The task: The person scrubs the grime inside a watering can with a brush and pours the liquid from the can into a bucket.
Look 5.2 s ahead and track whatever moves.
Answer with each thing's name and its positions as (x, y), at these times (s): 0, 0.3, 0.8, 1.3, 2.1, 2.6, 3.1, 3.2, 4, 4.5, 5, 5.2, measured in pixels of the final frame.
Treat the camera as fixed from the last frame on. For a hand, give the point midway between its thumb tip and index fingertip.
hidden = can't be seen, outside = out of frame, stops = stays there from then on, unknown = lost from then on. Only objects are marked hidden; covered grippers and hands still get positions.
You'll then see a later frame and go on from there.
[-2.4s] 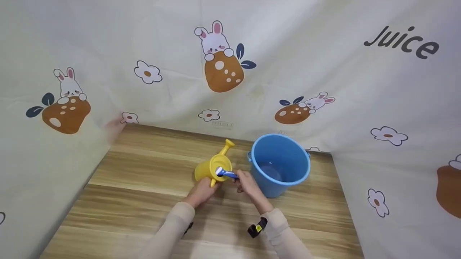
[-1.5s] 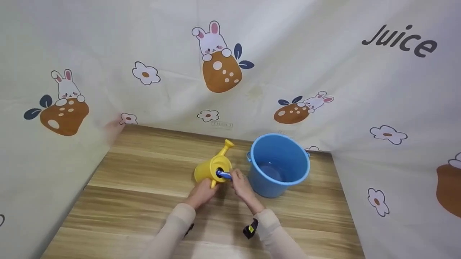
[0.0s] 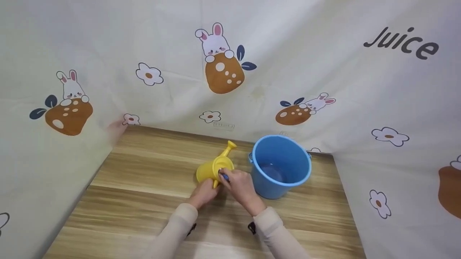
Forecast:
right hand: (217, 176) (219, 175) (219, 175) (217, 177) (221, 168) (221, 168) (220, 172) (220, 172) (223, 166) stops

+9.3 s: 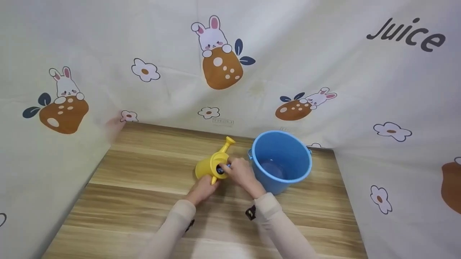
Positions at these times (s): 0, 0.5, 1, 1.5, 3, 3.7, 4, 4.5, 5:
right hand: (222, 169) (225, 167) (229, 166) (223, 169) (230, 173) (226, 168) (220, 169) (219, 173) (219, 178)

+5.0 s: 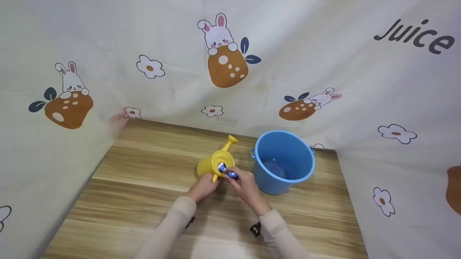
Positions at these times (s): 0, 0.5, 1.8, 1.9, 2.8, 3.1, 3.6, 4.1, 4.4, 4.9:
right hand: (222, 176) (221, 172) (224, 163) (224, 163) (223, 166) (222, 168) (228, 163) (226, 164) (223, 162) (228, 167)

